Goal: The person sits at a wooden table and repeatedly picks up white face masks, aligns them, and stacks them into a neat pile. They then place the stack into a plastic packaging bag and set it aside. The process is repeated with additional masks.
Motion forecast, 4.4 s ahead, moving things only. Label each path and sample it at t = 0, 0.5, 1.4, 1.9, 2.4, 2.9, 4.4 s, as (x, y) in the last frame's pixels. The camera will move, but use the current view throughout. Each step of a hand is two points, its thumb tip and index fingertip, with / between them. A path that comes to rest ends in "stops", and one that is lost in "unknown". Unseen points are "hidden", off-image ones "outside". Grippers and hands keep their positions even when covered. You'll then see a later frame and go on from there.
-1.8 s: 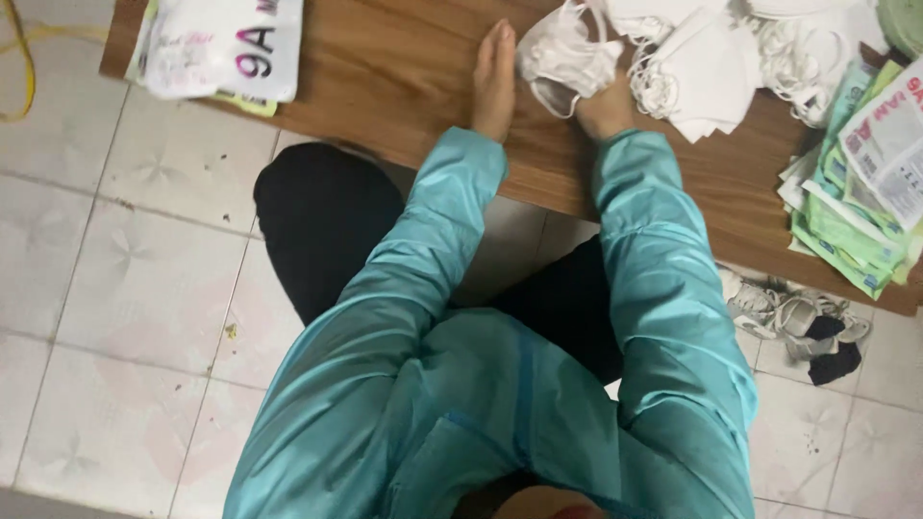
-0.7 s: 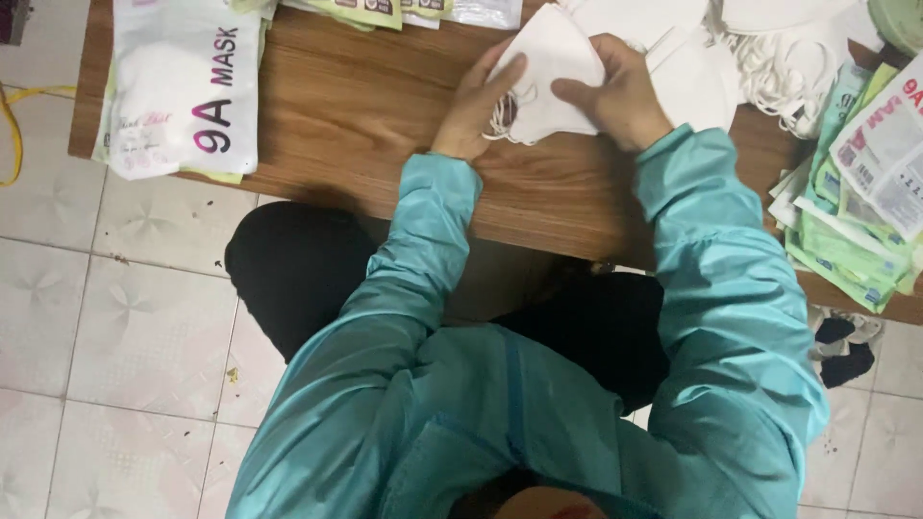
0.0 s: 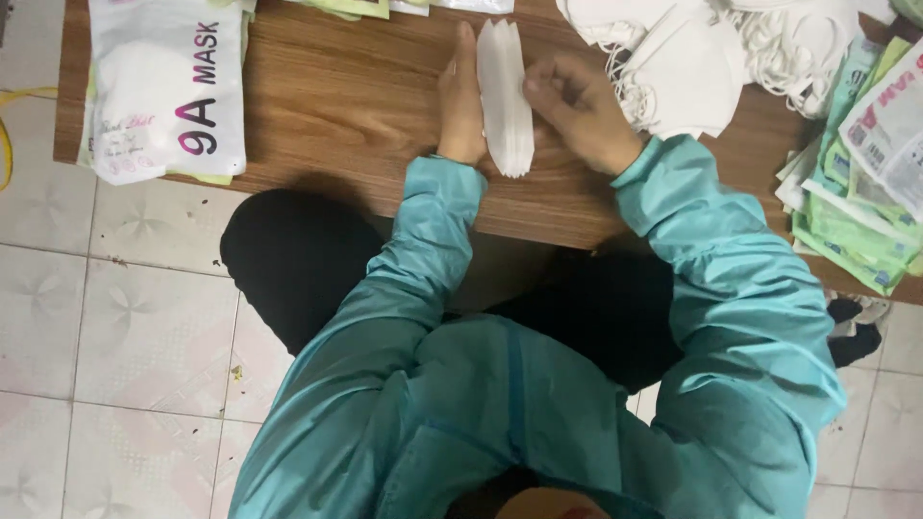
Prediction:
left hand: (462, 26)/(504, 29) (455, 32)/(491, 62) (457, 34)/(482, 73) (460, 29)/(498, 56) (462, 35)/(503, 39) (466, 38)/(500, 42) (462, 38)/(497, 52)
right hand: (526, 89)/(526, 85) (535, 81)/(545, 24) (530, 83)/(518, 63) (521, 89)/(516, 47) (515, 100)/(513, 75) (510, 111)/(511, 76) (507, 109)/(503, 69)

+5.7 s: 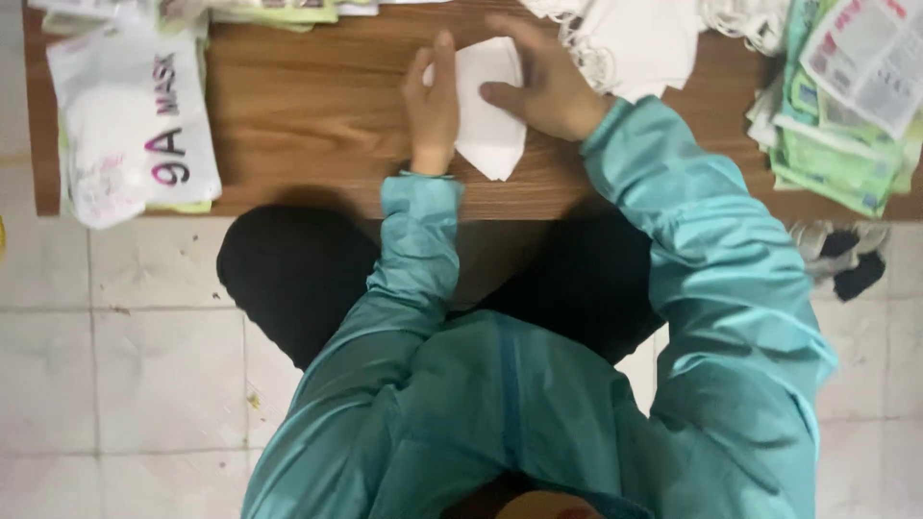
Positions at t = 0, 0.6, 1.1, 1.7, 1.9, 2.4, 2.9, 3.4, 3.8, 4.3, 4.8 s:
stack of white face masks: (487, 104) (530, 60) (483, 81) (462, 80) (450, 76) (382, 74) (522, 132) (574, 37) (574, 49) (565, 54) (567, 53)
plastic bag with red 9A MASK print: (868, 61) hidden hidden (900, 38) (855, 6) (495, 155) (482, 172) (488, 142) (423, 129) (425, 136) (413, 131)
left hand: (441, 38)/(457, 65) (533, 86)/(516, 50) (492, 99)/(491, 94) (468, 96)/(472, 91) (459, 94)/(465, 84) (400, 89)/(391, 69) (512, 154)/(512, 123) (539, 139)/(511, 95) (436, 150)/(457, 132) (512, 185)/(490, 131) (480, 156)/(480, 150)
right hand: (483, 87)/(490, 16) (556, 49)/(573, 2) unknown

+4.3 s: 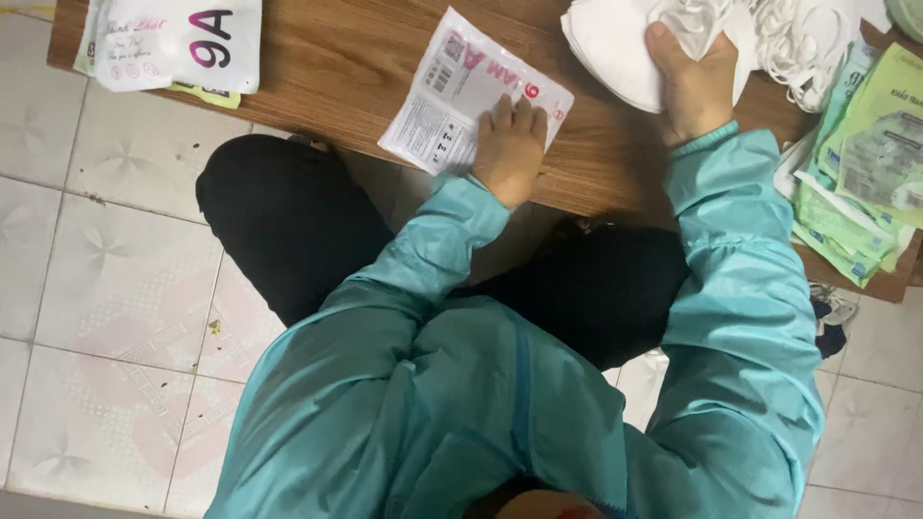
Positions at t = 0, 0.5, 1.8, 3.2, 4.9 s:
stack of white face masks: (642, 46) (644, 46) (560, 104) (494, 101) hidden
plastic bag with red 9A MASK print: (473, 98) (462, 90) (484, 95) (508, 119) outside
left hand: (545, 170)/(539, 110) (522, 132)/(523, 127) (514, 85)/(514, 87) (477, 125)/(468, 75) (452, 131)/(465, 105)
right hand: (652, 24)/(663, 16) (655, 27)/(667, 14) (583, 126)/(595, 104) (476, 120)/(464, 73) unknown

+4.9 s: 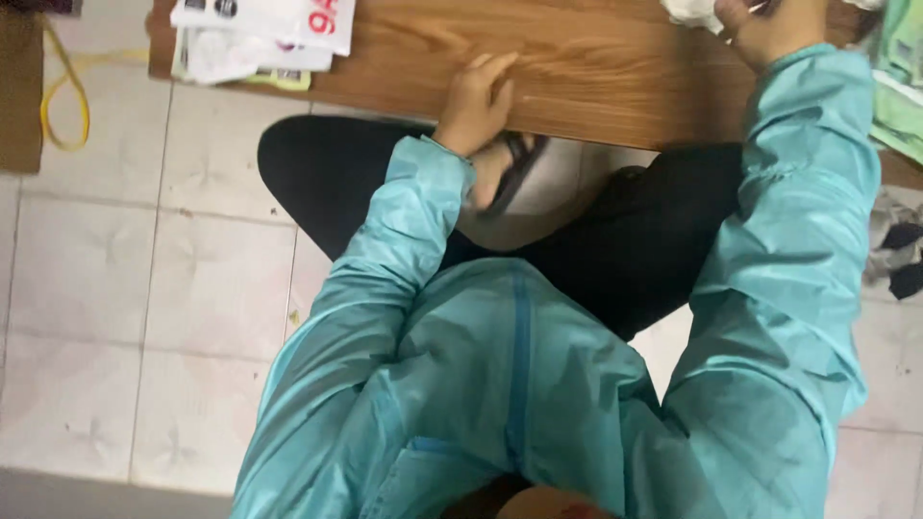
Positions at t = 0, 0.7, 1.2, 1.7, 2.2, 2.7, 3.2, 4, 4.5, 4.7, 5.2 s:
loose pile of white face masks: (695, 12) (695, 12) outside outside outside outside outside outside outside outside outside
white face mask: hidden hidden hidden hidden hidden hidden hidden outside (584, 67) stops
left hand: (511, 77)/(520, 51) (516, 43)/(523, 31) (512, 38)/(521, 34) (514, 36)/(522, 33) (522, 36)/(532, 39) (526, 43)/(531, 43) (529, 42)/(535, 43) (545, 31)/(542, 29) (560, 35)/(569, 35) stops

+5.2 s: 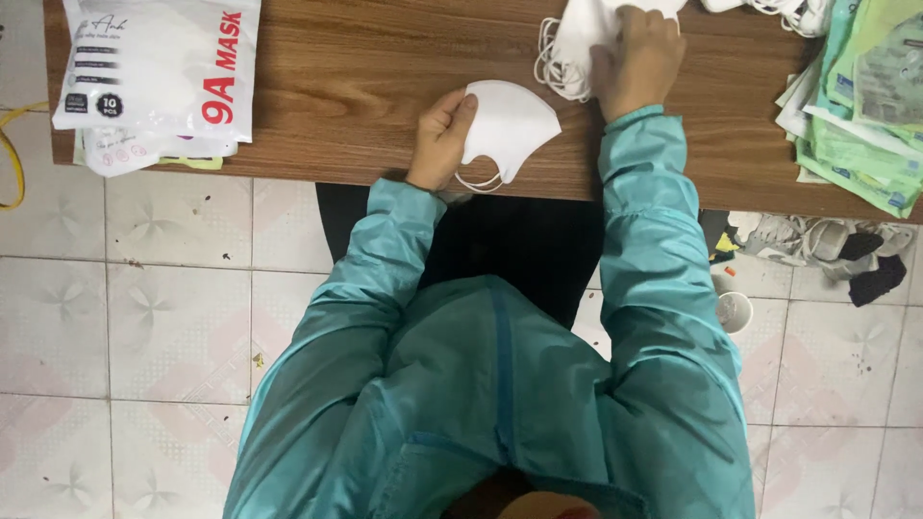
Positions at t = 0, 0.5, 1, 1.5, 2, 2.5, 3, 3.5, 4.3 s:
loose pile of white face masks: (588, 43) (613, 53) (613, 53) (613, 53) (587, 39) (584, 36) (608, 39) stops
white face mask: (508, 127) (471, 121) (484, 128) (497, 134) (502, 129) (501, 128) (477, 135) (493, 127) (500, 126)
white face mask: hidden (517, 112) (499, 126) hidden hidden hidden hidden hidden hidden
white face mask: hidden hidden hidden hidden hidden hidden (524, 95) (496, 125) hidden
right hand: (598, 52)/(620, 17) (545, 89)/(551, 91) (526, 100)/(533, 99) (533, 92)/(534, 81) (581, 50)/outside (585, 48)/outside (545, 74)/(549, 71) (514, 100)/(521, 92) (596, 29)/(610, 17)

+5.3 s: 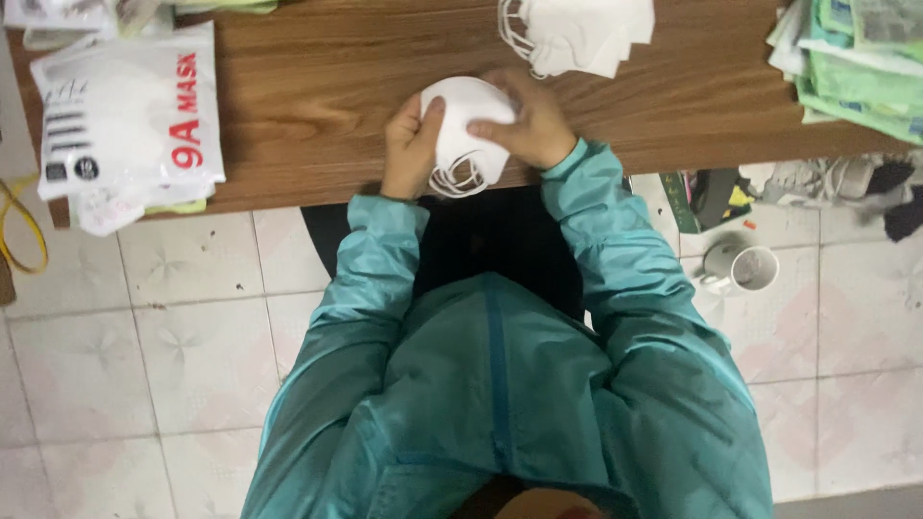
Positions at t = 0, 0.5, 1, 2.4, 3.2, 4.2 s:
loose pile of white face masks: (584, 32) (623, 31) (657, 30) (559, 66) stops
white face mask: (467, 127) (491, 120) (484, 119) (483, 135) (486, 135) (468, 129)
left hand: (440, 103)/(448, 93) (457, 95)/(463, 90) (459, 96)/(460, 88) (450, 110)/(454, 97) (455, 126)/(464, 117) (426, 94)/(441, 95)

